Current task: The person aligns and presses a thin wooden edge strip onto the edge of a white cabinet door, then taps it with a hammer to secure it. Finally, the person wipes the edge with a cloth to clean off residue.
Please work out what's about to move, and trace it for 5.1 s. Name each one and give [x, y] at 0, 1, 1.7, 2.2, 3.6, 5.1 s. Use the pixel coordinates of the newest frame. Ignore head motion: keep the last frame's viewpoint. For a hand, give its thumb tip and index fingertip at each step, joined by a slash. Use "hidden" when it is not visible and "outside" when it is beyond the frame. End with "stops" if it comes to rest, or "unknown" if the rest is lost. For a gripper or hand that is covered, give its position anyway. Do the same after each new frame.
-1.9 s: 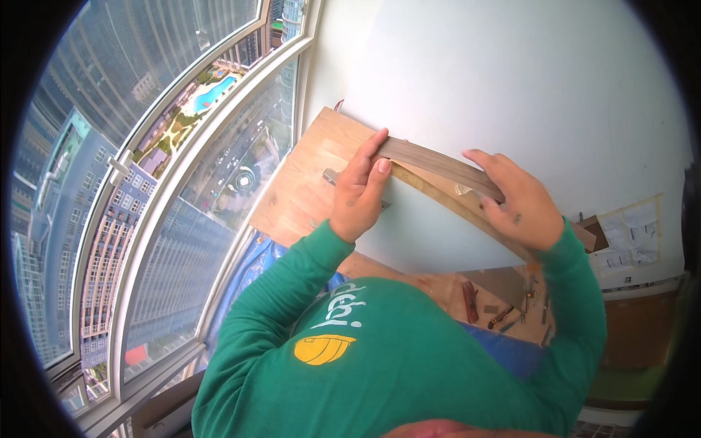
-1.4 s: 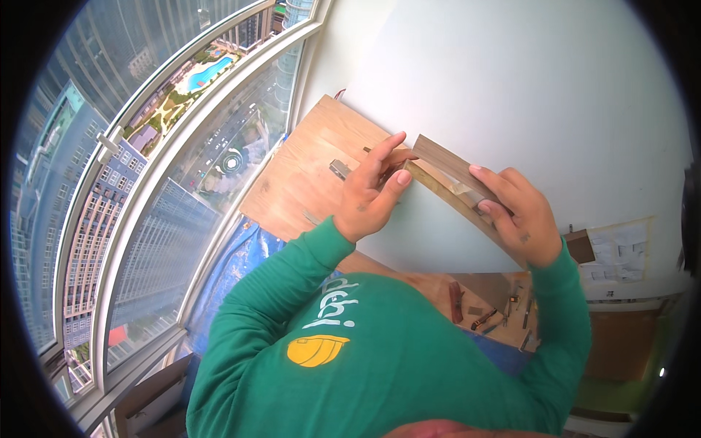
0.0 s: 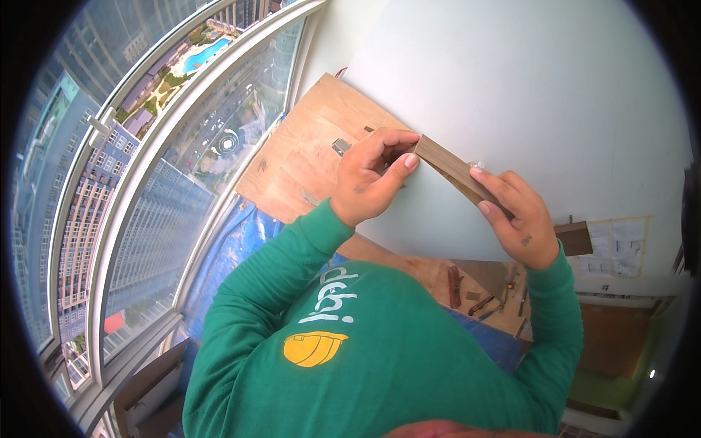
thin wood-grain edge strip: [469, 180] [473, 172] [471, 172] [456, 163] stops
left hand: [411, 160]/[414, 138] [418, 146]/[421, 137] [418, 145]/[420, 136] [417, 151]/[420, 140] stops
right hand: [485, 205]/[475, 168] [489, 196]/[478, 161] [469, 191]/[460, 146] [461, 175]/[441, 142] [465, 181]/[442, 145] [476, 178]/[438, 147]

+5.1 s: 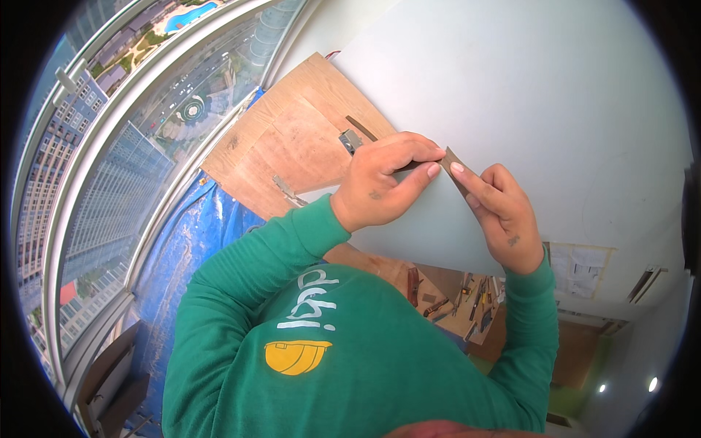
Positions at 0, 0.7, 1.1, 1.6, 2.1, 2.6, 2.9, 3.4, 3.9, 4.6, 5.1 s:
thin wood-grain edge strip: [462, 184] [463, 184] [462, 183] [462, 177] [465, 172] stops
left hand: [432, 167]/[439, 154] [434, 166]/[439, 152] [436, 164]/[447, 154] [424, 154]/[436, 147] [427, 151]/[440, 144] [425, 153]/[439, 142] [433, 154]/[443, 145] [429, 153]/[433, 135] [433, 157]/[436, 139] [434, 155]/[437, 139] [435, 153]/[440, 143]
right hand: [478, 202]/[453, 166] [476, 201]/[455, 165] [469, 197]/[455, 160] [470, 197]/[457, 166] [471, 195]/[455, 164] [470, 192]/[458, 161] [473, 193]/[457, 159] [473, 193]/[458, 162] [474, 192]/[461, 153] stops

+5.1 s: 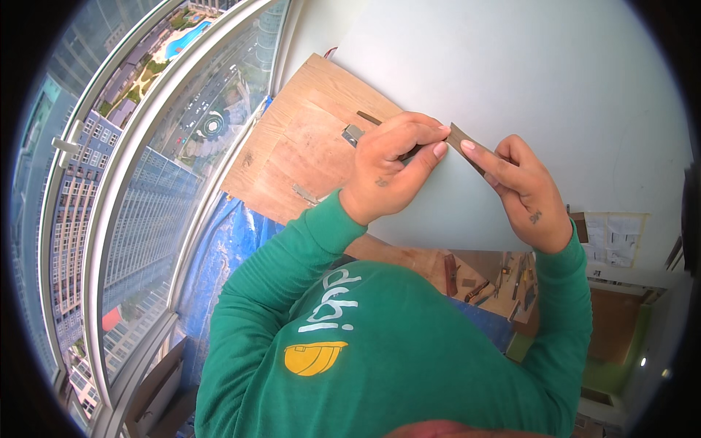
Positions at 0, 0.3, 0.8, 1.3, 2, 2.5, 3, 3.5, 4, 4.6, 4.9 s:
thin wood-grain edge strip: [474, 162] [474, 163] [475, 156] [499, 169] [513, 177] [503, 180] [496, 178] stops
left hand: [440, 148]/[444, 136] [437, 149]/[444, 135] [445, 129]/[450, 117] [444, 142]/[449, 129] [438, 142]/[442, 126] [439, 143]/[444, 125] [434, 140]/[438, 122] [431, 139]/[434, 121] [426, 137]/[428, 120] stops
right hand: [501, 181]/[465, 145] [501, 181]/[465, 147] [495, 177]/[464, 144] [501, 189]/[497, 142] [532, 208]/[529, 169] [521, 211]/[515, 178] [512, 213]/[507, 181] stops

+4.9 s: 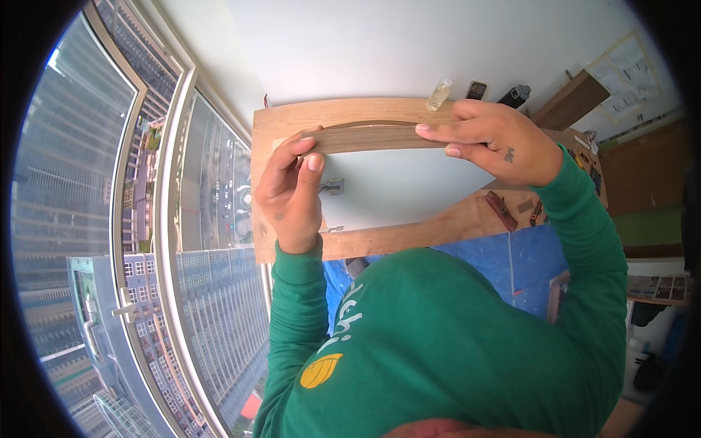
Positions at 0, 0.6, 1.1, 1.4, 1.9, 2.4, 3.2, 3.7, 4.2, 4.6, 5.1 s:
thin wood-grain edge strip: [405, 137] [406, 133] [407, 129] [410, 125] [412, 127] [417, 130] [417, 124] [410, 124] [403, 121] [406, 121] [435, 126]
white cabinet door with hinges: [394, 187] [394, 187] [394, 187] [394, 187] [394, 187] [394, 187] [394, 187] [394, 187] [408, 179] [409, 179] [420, 180]
left hand: [315, 157]/[307, 138] [334, 160]/[317, 118] [315, 138]/[332, 118] [317, 122]/[336, 116] [321, 131]/[335, 131] [327, 110]/[338, 131] [322, 115]/[331, 123] [314, 141]/[320, 129] [363, 141]/[364, 135] [382, 128]/[381, 128] [415, 132]/[417, 125]
right hand: [456, 150]/[422, 130] [459, 146]/[425, 125] [469, 142]/[435, 118] [469, 139]/[436, 115] [469, 140]/[438, 113] [470, 141]/[440, 114] [468, 136]/[436, 111] [463, 135]/[434, 111] [449, 132]/[418, 113] [446, 132]/[415, 117] [449, 140]/[423, 117]

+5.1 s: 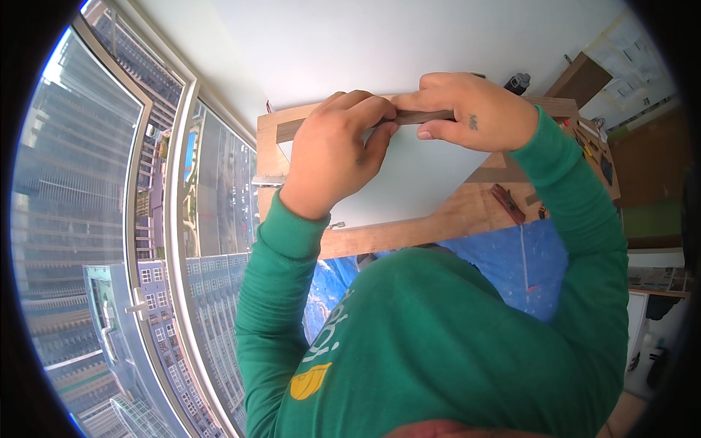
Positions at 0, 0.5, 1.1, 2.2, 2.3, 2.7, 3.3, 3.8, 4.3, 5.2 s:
thin wood-grain edge strip: [407, 117] [427, 117] [428, 125] [469, 127] [470, 128] [469, 131] [469, 134] [470, 134] [471, 133] [418, 137]
white cabinet door with hinges: [401, 173] [414, 175] [412, 181] [438, 179] [439, 180] [438, 180] [437, 181] [438, 183] [440, 179] [418, 180]
left hand: [387, 126]/[387, 119] [391, 132]/[396, 126] [390, 137]/[394, 132] [442, 140]/[444, 132] [441, 140]/[443, 132] [437, 141]/[438, 130] [436, 145]/[438, 133] [442, 146]/[445, 138] [439, 147]/[447, 135] [396, 180]/[384, 125]
right hand: [423, 130]/[395, 110] [472, 129]/[459, 101] [469, 138]/[459, 113] [507, 124]/[522, 127] [506, 125]/[521, 128] [503, 129]/[518, 131] [504, 133]/[525, 133] [503, 137]/[522, 135] [519, 151]/[509, 134] [520, 168]/[510, 129]

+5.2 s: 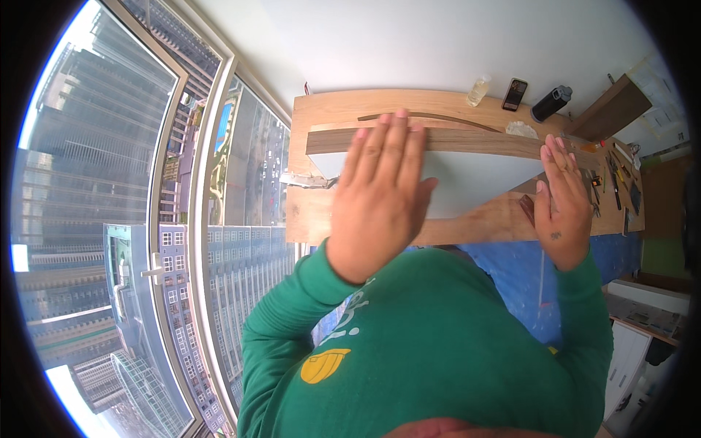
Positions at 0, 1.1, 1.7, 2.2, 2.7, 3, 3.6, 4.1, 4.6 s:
thin wood-grain edge strip: [451, 140] [476, 152] [460, 170] [463, 166] [462, 174] [455, 172] [528, 179] [540, 177] [528, 165]
white cabinet door with hinges: [447, 183] [483, 189] [427, 205] [433, 199] [432, 205] [430, 204] [427, 211] [537, 198] [495, 202]
left hand: [424, 181]/[418, 125] [315, 138]/[323, 154] [305, 155]/[314, 170] [312, 152]/[321, 166] [324, 156]/[327, 169] [315, 159]/[320, 171] [281, 163]/[310, 143] [473, 188]/[477, 138] [458, 171]/[475, 140]
right hand: [550, 186]/[545, 145] [382, 208]/[385, 152] [495, 180]/[491, 156] [483, 163]/[487, 166] [482, 170]/[492, 170] [476, 167]/[482, 155] [453, 206]/[462, 154] [488, 198]/[497, 141] [511, 238]/[506, 245]

